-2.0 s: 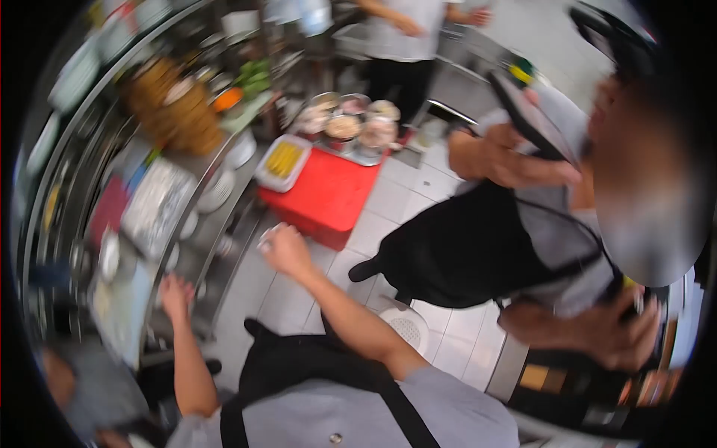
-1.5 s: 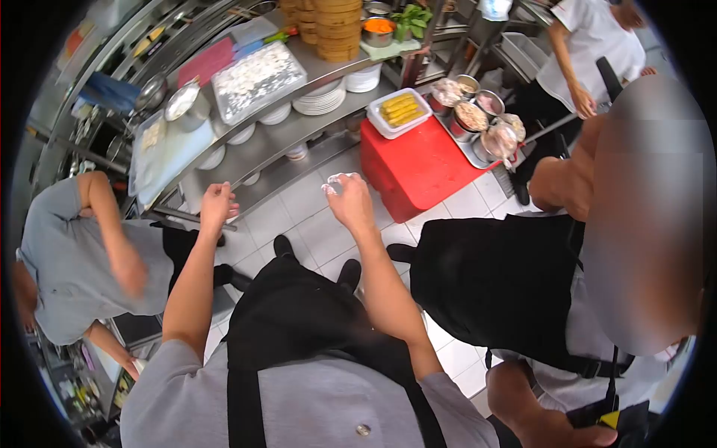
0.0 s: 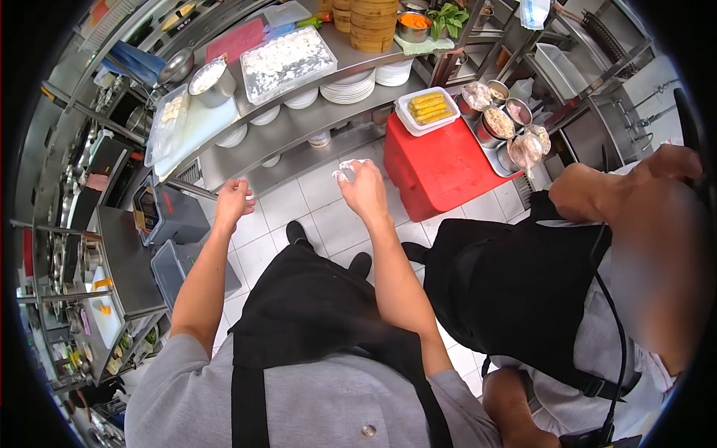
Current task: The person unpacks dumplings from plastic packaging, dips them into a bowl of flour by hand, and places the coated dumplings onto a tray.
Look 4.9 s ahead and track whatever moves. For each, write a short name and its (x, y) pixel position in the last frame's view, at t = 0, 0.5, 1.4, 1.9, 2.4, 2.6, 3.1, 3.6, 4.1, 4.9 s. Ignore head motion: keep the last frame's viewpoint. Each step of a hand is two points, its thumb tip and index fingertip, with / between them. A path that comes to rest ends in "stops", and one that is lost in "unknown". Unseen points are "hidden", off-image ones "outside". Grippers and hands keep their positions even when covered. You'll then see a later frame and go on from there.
first handful of flour-coated dumplings: hidden hidden hidden hidden hidden hidden hidden (206, 86) (205, 85) (202, 70)
left hand: (245, 176)/(247, 182) (243, 170)/(244, 177) (184, 102)/(191, 107) (195, 92)/(198, 96) stops
right hand: (340, 174)/(349, 162) (337, 166)/(347, 156) (211, 72)/(220, 62) (203, 91)/(210, 75) (203, 88)/(204, 75) (206, 90)/(209, 75) (206, 87)/(207, 73) (205, 82)/(207, 67) (207, 88)/(207, 76) (202, 79)/(207, 67)

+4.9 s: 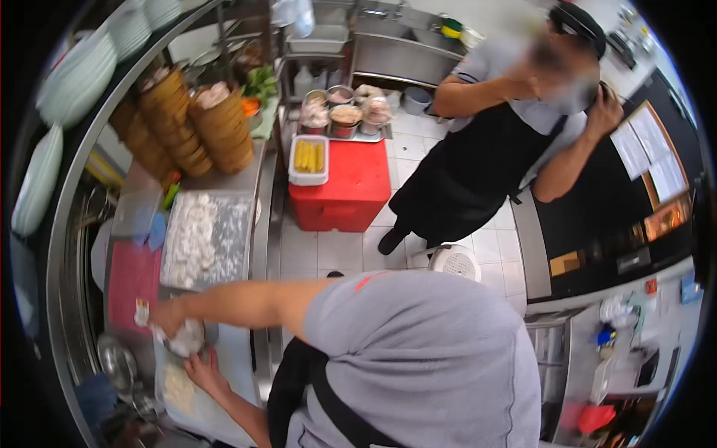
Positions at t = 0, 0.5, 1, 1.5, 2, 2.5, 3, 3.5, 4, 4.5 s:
first handful of flour-coated dumplings: (158, 329) (183, 229) (198, 242) hidden hidden hidden hidden hidden hidden hidden
second handful of flour-coated dumplings: hidden hidden hidden hidden hidden hidden hidden (191, 338) (176, 334) (196, 222)
right hand: (173, 335)/(156, 323) (182, 237)/(170, 225) (193, 214)/(190, 206) (198, 339)/(189, 330) (197, 344)/(192, 338) (202, 334)/(198, 330) (198, 343)/(194, 336) (197, 340)/(186, 336) (184, 336)/(166, 326) (194, 216)/(185, 212)

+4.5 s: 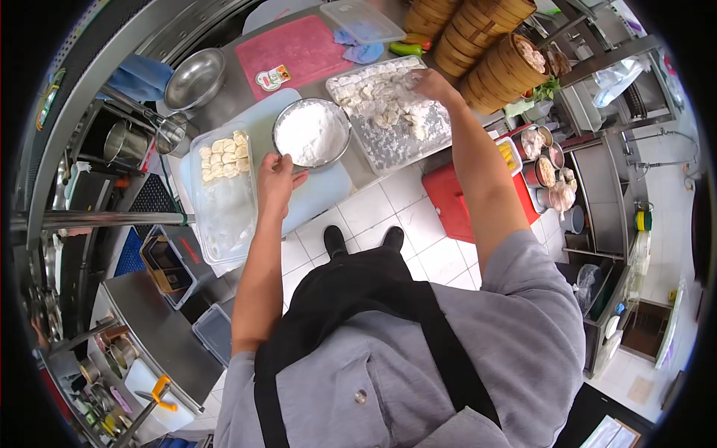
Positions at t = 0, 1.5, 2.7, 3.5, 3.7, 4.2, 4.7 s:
bunch of pale yellow dumplings: (224, 157) (220, 166) (213, 163) (212, 178) (217, 190) (219, 204) (220, 201)
clear plastic wrapping sheet: (227, 202) (236, 204) (251, 183) (251, 204) (255, 215) (263, 227) (261, 228)
left hand: (289, 152)/(288, 156) (218, 203)/(209, 203) (190, 171)/(205, 160) (186, 194)/(196, 173) (189, 212)/(195, 195) (190, 229)/(194, 212) (190, 226)/(194, 207)
right hand: (413, 86)/(408, 74) (212, 155)/(209, 151) (211, 160)/(216, 151) (217, 158)/(208, 153) (219, 136)/(210, 134) (233, 150)/(230, 149) (236, 141)/(228, 135)

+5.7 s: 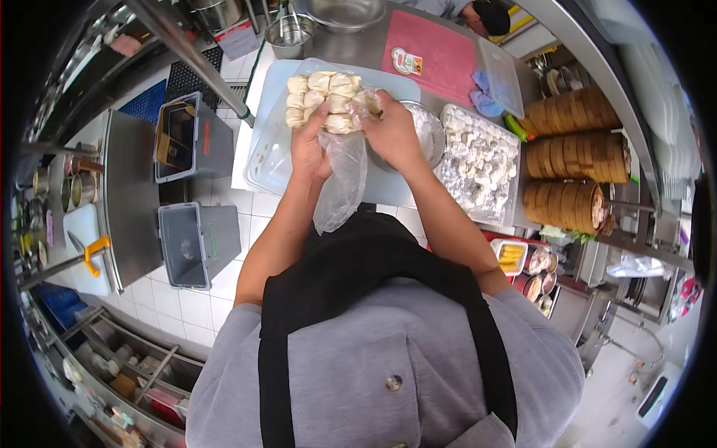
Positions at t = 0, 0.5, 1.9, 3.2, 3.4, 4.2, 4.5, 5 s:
bunch of pale yellow dumplings: (326, 100) (374, 110) (383, 119) (372, 114) (382, 108) (402, 115) (405, 123) (401, 126)
clear plastic wrapping sheet: (342, 170) (370, 184) (395, 189) (392, 180) (402, 189) (412, 192) (411, 187) (406, 186)
left hand: (322, 102)/(325, 84) (371, 113)/(377, 96) (372, 115)/(384, 100) (361, 110)/(371, 92) (365, 107)/(382, 90) (393, 112)/(397, 100) (403, 114)/(401, 104) (398, 115)/(402, 109)
right hand: (354, 112)/(369, 97) (416, 117)/(407, 112) (404, 108)/(413, 95) (422, 117)/(430, 106) (404, 134)/(410, 117) (413, 110)/(435, 100) (413, 105)/(416, 98) (417, 103)/(410, 100)

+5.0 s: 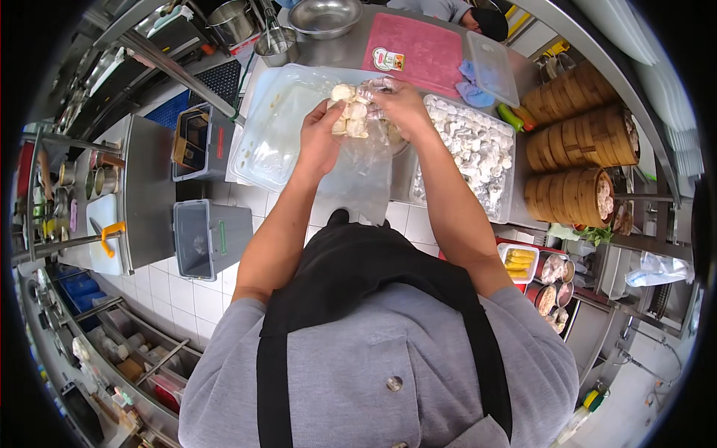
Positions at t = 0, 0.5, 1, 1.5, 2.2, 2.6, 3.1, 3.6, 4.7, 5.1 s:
bunch of pale yellow dumplings: (352, 111) (331, 116) (335, 112) (319, 118) (277, 134) (329, 124) (370, 116) (369, 119) (371, 136) (318, 236)
clear plastic wrapping sheet: (362, 169) (359, 163) (358, 171) (357, 157) (322, 146) (345, 172) (375, 176) (295, 146) hidden hidden
left hand: (341, 99)/(350, 94) (320, 103)/(331, 98) (323, 102)/(335, 102) (325, 108)/(328, 106) (285, 128)/(284, 121) (317, 123)/(330, 111) (361, 133)/(361, 112) (269, 125)/(275, 124) (194, 161)/(193, 158) (201, 226)/(226, 216)
right hand: (367, 88)/(364, 88) (381, 89)/(378, 89) (339, 117)/(356, 104) (378, 101)/(369, 97) (374, 104)/(377, 100) (329, 113)/(354, 100) (386, 85)/(370, 96) (385, 103)/(375, 96) (381, 137)/(391, 129) (336, 244)/(332, 240)

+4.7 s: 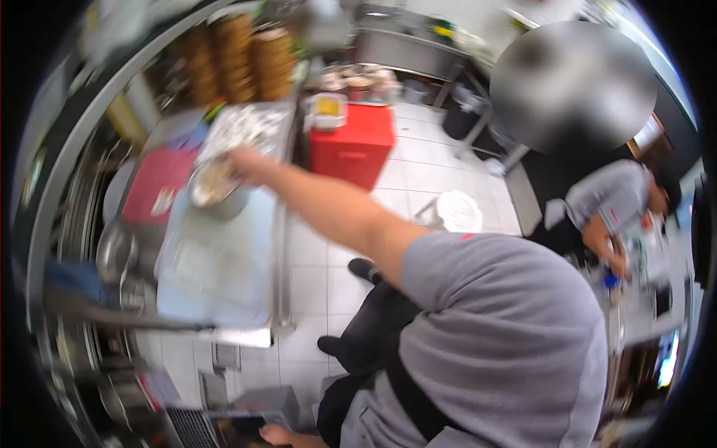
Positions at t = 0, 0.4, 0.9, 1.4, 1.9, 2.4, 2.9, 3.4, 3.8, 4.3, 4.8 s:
bunch of pale yellow dumplings: (220, 174) (293, 185) (452, 202) (493, 263) (492, 279) (487, 291) (494, 301) (500, 298) (501, 295) (505, 296) (508, 294)
left hand: (266, 426)/(264, 429) (291, 295)/(283, 280) (450, 188)/(450, 201) (484, 251)/(485, 252) (500, 277)/(485, 269) (492, 284)/(481, 278) (490, 299)/(474, 295) (497, 288)/(482, 286) stops
right hand: (221, 160)/(216, 160) (297, 168)/(295, 174) (456, 193)/(446, 193) (502, 255)/(491, 256) (494, 270)/(481, 274) (485, 282)/(472, 284) (501, 291)/(488, 294) (503, 284)/(488, 284) (504, 283)/(490, 280) (514, 278)/(504, 274) (516, 277)/(508, 271)

